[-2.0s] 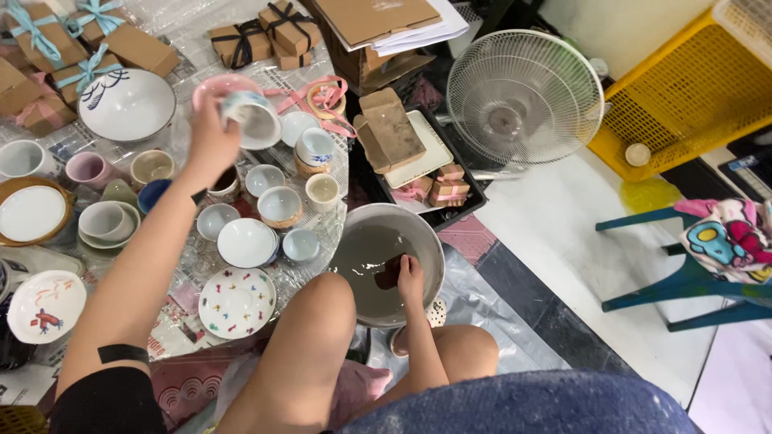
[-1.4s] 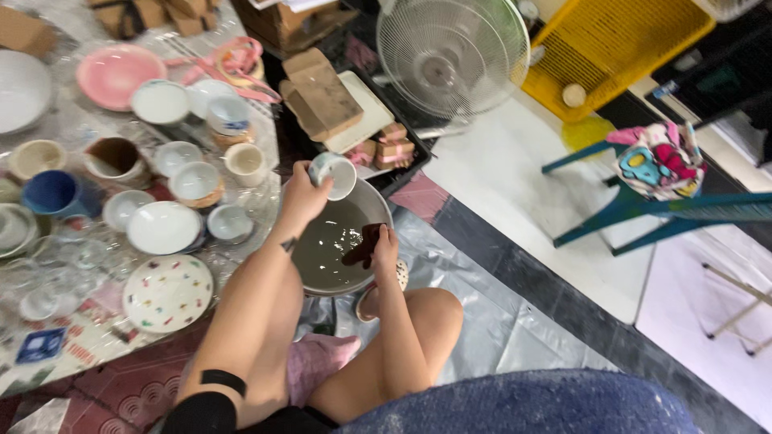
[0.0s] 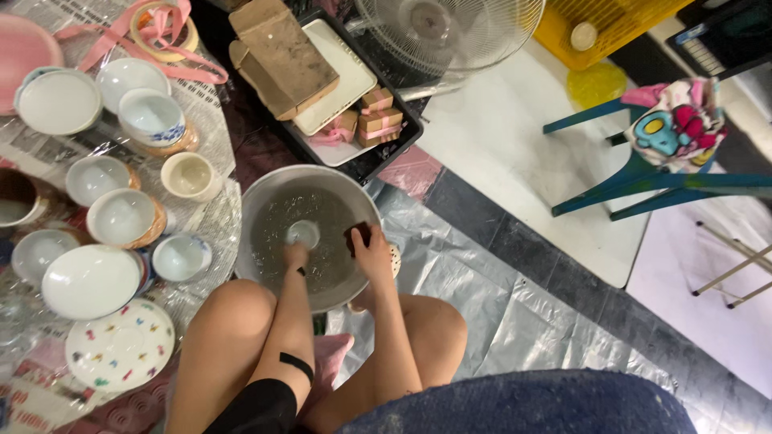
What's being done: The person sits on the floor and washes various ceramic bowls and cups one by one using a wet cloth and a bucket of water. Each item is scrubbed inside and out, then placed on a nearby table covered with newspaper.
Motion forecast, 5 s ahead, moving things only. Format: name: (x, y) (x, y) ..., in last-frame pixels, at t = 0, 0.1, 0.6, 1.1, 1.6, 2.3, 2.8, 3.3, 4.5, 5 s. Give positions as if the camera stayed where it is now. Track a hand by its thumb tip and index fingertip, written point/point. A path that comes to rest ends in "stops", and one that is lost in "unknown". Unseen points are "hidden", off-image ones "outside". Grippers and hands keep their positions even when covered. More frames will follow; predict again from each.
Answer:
small white and pale blue ceramic cup: (303, 235) (311, 227) (309, 238) (307, 247) (298, 238) (331, 242) (316, 236) (319, 236) (304, 235) (328, 244)
dark brown wet cloth: (357, 237) (359, 234) (333, 239) (326, 248) (326, 249) (339, 253) (329, 257) (331, 257) (342, 241) (348, 239)
left hand: (299, 236)/(289, 232) (308, 230)/(299, 223) (307, 231)/(296, 225) (311, 249)/(297, 234) (293, 245)/(281, 226) (324, 253)/(320, 228) (310, 245)/(304, 229) (309, 241)/(303, 228) (279, 227)/(293, 223) (325, 232)/(324, 227)
right hand: (355, 230)/(367, 226) (351, 236)/(371, 222) (334, 243)/(342, 231) (323, 247)/(329, 226) (332, 234)/(338, 230) (337, 246)/(353, 232) (327, 250)/(342, 238) (329, 251)/(343, 239) (362, 223)/(358, 218) (339, 239)/(358, 226)

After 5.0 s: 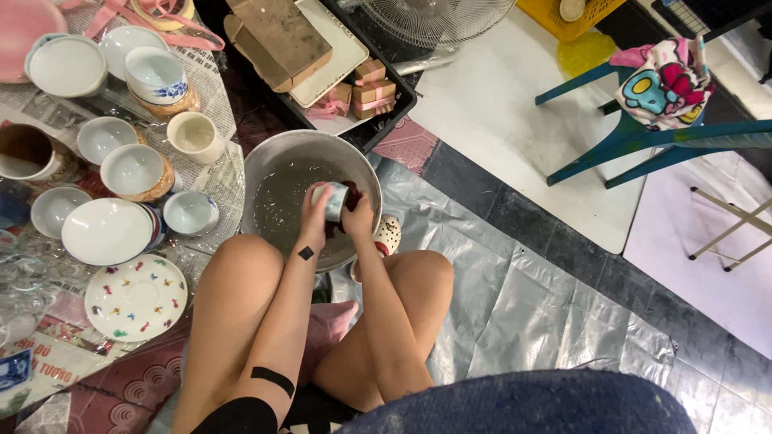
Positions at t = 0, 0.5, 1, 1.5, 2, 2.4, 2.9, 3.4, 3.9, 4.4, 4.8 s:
small white and pale blue ceramic cup: (330, 201) (313, 186) (321, 192) (332, 192) (328, 193) (337, 196) (335, 201) (336, 212) (339, 216) stops
dark brown wet cloth: (350, 199) (352, 195) (334, 202) (351, 198) (347, 200) (361, 199) (382, 192) (369, 195) (363, 203) (359, 209) (360, 210)
left hand: (328, 188)/(327, 185) (287, 179)/(316, 175) (324, 186)/(318, 177) (337, 188)/(331, 181) (337, 190)/(329, 181) (342, 191)/(335, 181) (311, 184)/(338, 174) (318, 199)/(335, 204) (324, 202)/(338, 211) (331, 203)/(342, 211) (340, 205)/(342, 210)
right hand: (342, 198)/(359, 186) (364, 179)/(365, 177) (308, 214)/(332, 195) (327, 206)/(332, 206) (322, 204)/(331, 203) (346, 197)/(350, 188) (396, 187)/(385, 181) (373, 201)/(370, 191) (368, 206)/(367, 193) (363, 212)/(364, 200) (359, 214)/(365, 199)

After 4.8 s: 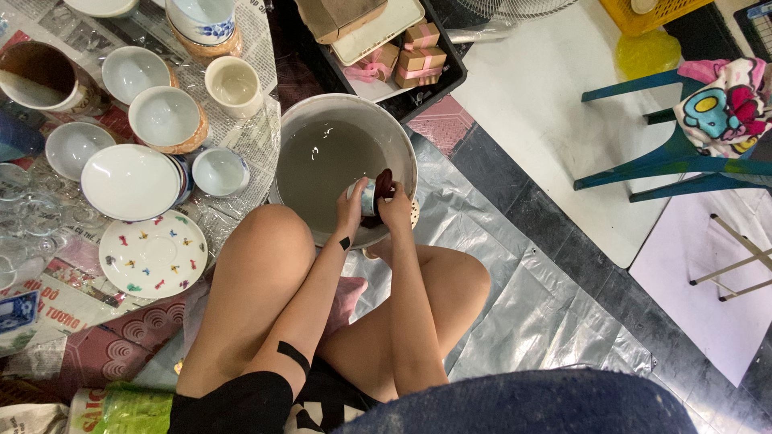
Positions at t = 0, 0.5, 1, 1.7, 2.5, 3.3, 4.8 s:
small white and pale blue ceramic cup: (363, 197) (367, 199) (363, 195) (318, 191) hidden (351, 184) (357, 185)
dark brown wet cloth: (382, 190) (380, 193) (380, 187) (358, 209) (358, 183) (364, 186) (377, 186)
left hand: (364, 183)/(364, 187) (359, 180)/(368, 185) (350, 178)/(368, 189) (339, 195)/(327, 172) (358, 186)/(358, 191) (345, 174)/(356, 178) (350, 171)/(360, 168)
right hand: (380, 195)/(389, 181) (386, 194)/(388, 182) (387, 191)/(392, 180) (366, 202)/(371, 192) (373, 183)/(381, 176) (350, 202)/(357, 189) (367, 183)/(378, 167)

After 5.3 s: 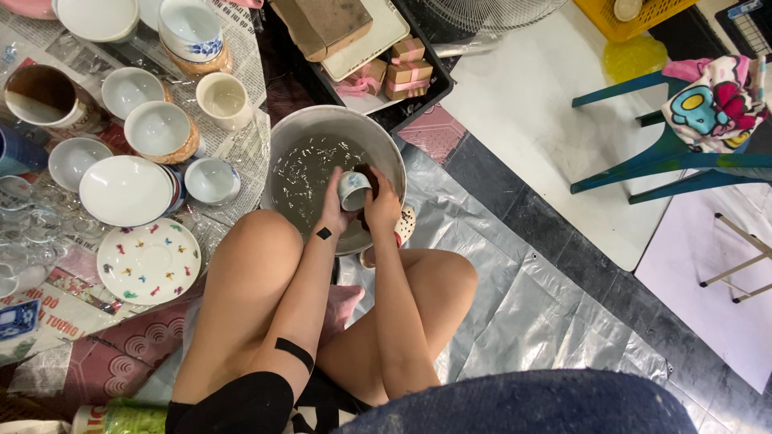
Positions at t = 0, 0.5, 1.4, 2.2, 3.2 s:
small white and pale blue ceramic cup: (353, 190) (345, 188) (328, 184) (308, 161) outside
dark brown wet cloth: (368, 182) (373, 179) (365, 192) (358, 185) (343, 182)
left hand: (337, 168)/(354, 174) (357, 201)/(339, 167) (325, 168)/(321, 169) (288, 148)/(306, 145) outside
right hand: (369, 190)/(374, 169) (381, 176)/(387, 153) (394, 165)/(386, 163) (366, 183)/(377, 166) (351, 171)/(358, 156)

